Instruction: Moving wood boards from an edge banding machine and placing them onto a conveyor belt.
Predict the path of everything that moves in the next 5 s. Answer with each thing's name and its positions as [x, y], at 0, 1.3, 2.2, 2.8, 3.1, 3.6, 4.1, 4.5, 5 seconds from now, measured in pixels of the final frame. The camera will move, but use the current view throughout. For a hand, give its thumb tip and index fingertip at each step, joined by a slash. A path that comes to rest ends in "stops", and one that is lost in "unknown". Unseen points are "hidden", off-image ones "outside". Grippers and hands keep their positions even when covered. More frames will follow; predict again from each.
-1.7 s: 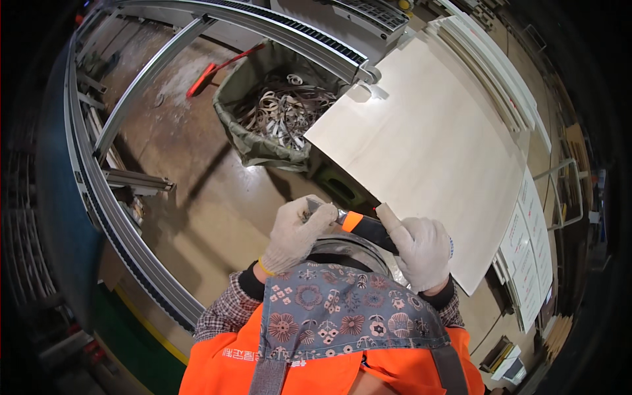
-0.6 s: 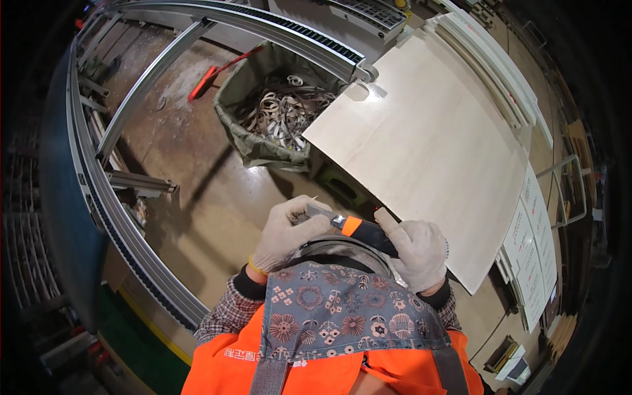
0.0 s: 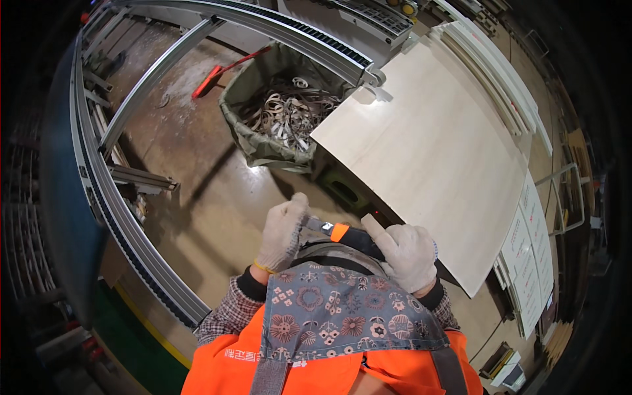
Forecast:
orange and black utility knife: [348, 236] [336, 234] [338, 230] [356, 216] [384, 221] hidden hidden hidden hidden
left hand: [302, 198]/[313, 219] [286, 202]/[303, 215] [292, 200]/[305, 213] [255, 196]/[270, 193] [248, 206]/[256, 203] [241, 213]/[249, 211] [203, 222]/[205, 215] [170, 283]/[152, 295] [174, 283]/[153, 297]
right hand: [372, 249]/[370, 219] [366, 245]/[358, 215] [370, 241]/[360, 214] [359, 231]/[366, 216] [384, 232]/[394, 235] [358, 217]/[364, 208] [304, 166]/[297, 153] [316, 145]/[308, 123] [313, 140]/[307, 126]

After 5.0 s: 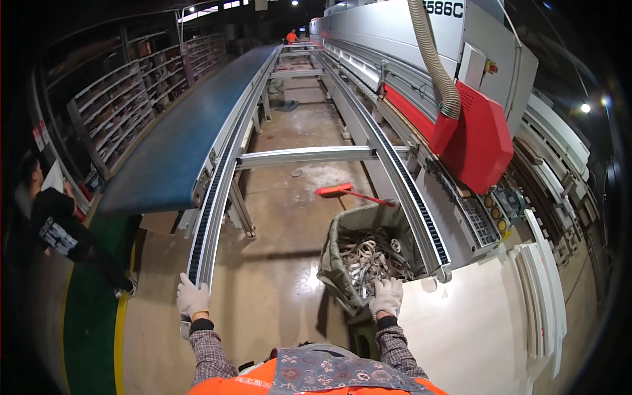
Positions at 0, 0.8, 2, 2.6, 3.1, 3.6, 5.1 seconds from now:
left hand: [203, 286]/[180, 275] [205, 298]/[181, 282] [202, 301]/[201, 279] [214, 303]/[210, 284] [220, 313]/[226, 304] [215, 310]/[219, 307] [226, 221]/[225, 222]
right hand: [374, 293]/[377, 281] [377, 291]/[381, 283] [275, 358]/[271, 332] [209, 300]/[209, 286] [222, 306]/[224, 298] [239, 315]/[252, 314] [228, 253]/[236, 258]

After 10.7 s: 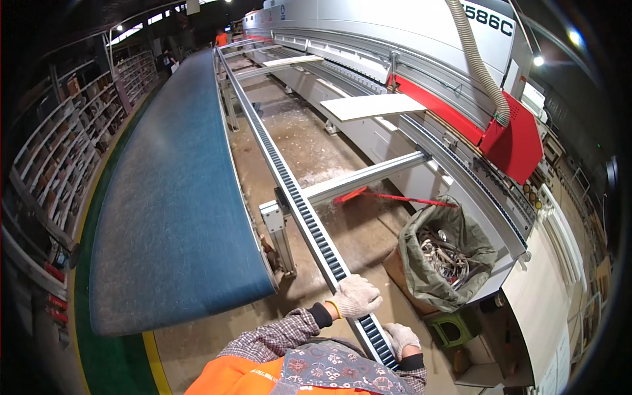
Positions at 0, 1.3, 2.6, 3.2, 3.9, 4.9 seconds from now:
white board with red circle logos: [373, 106] [373, 106] [373, 106] [491, 226] [501, 236] [521, 304]
left hand: [380, 300]/[368, 300] [380, 300]/[368, 300] [379, 299]/[368, 299] [376, 298]/[364, 300] [376, 292]/[370, 292] [481, 331]/[484, 328]
right hand: [382, 331]/[382, 328] [383, 332]/[381, 328] [417, 269]/[408, 270] [471, 260]/[464, 253] [474, 292]/[471, 287] [472, 367]/[474, 360]

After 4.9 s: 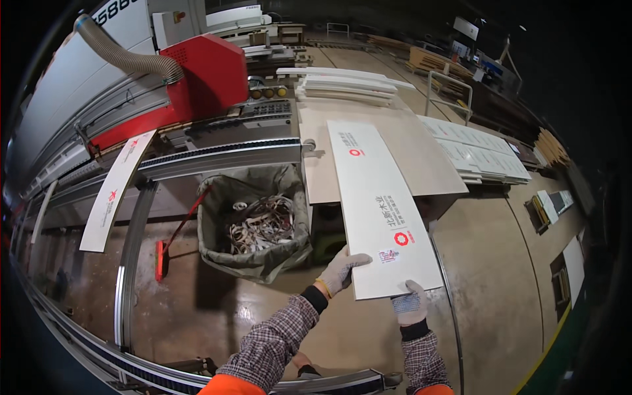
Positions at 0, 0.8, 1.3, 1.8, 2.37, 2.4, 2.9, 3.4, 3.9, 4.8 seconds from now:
white board with red circle logos: [376, 197] [378, 177] [376, 173] [376, 173] [376, 173] [376, 173] [376, 173] [376, 173] hidden hidden
white board with red XS logos: [117, 188] [117, 188] [117, 188] [191, 196] [234, 178] [238, 175] [248, 170] [344, 181] [381, 177] [380, 165]
left hand: [370, 258]/[370, 245] [225, 327]/[229, 320] [201, 348]/[201, 339] [200, 347]/[203, 339] [202, 342]/[208, 336] [202, 339]/[211, 335] [222, 240]/[215, 234] [328, 260]/[322, 259] [361, 241]/[357, 243] [207, 329]/[214, 334]
right hand: [410, 283]/[403, 274] [391, 246]/[373, 244] [234, 269]/[228, 274] [266, 229]/[261, 223] [286, 202]/[279, 203] [288, 201]/[282, 201] [312, 221]/[311, 224] [390, 244]/[392, 251] [415, 238]/[414, 249] [393, 226]/[381, 224]

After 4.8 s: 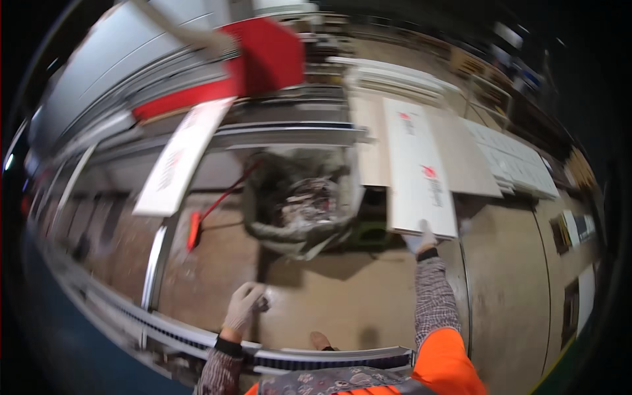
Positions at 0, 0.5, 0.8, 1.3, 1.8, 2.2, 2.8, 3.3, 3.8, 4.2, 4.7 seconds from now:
white board with ENF PET lettering: [183, 156] [183, 156] [183, 156] [246, 169] [267, 165] [261, 166] [265, 160] [249, 181] [294, 204] [147, 274] [94, 374]
left hand: [261, 288]/[265, 293] [273, 304]/[269, 301] [273, 304]/[268, 300] [273, 304]/[268, 300] [267, 305]/[262, 303] [258, 311]/[255, 309] [257, 310]/[253, 308] [264, 262]/[268, 267] [330, 212]/[333, 211] [288, 288]/[294, 273] outside/[130, 386]
right hand: [424, 218]/[414, 214] [329, 237]/[319, 247] [287, 219]/[276, 231] [305, 202]/[288, 214] [305, 204]/[292, 213] [296, 201]/[288, 210] [296, 194]/[289, 193] [343, 234]/[334, 234] [412, 321]/[405, 307] [424, 350]/[417, 322] [174, 367]/[162, 350]

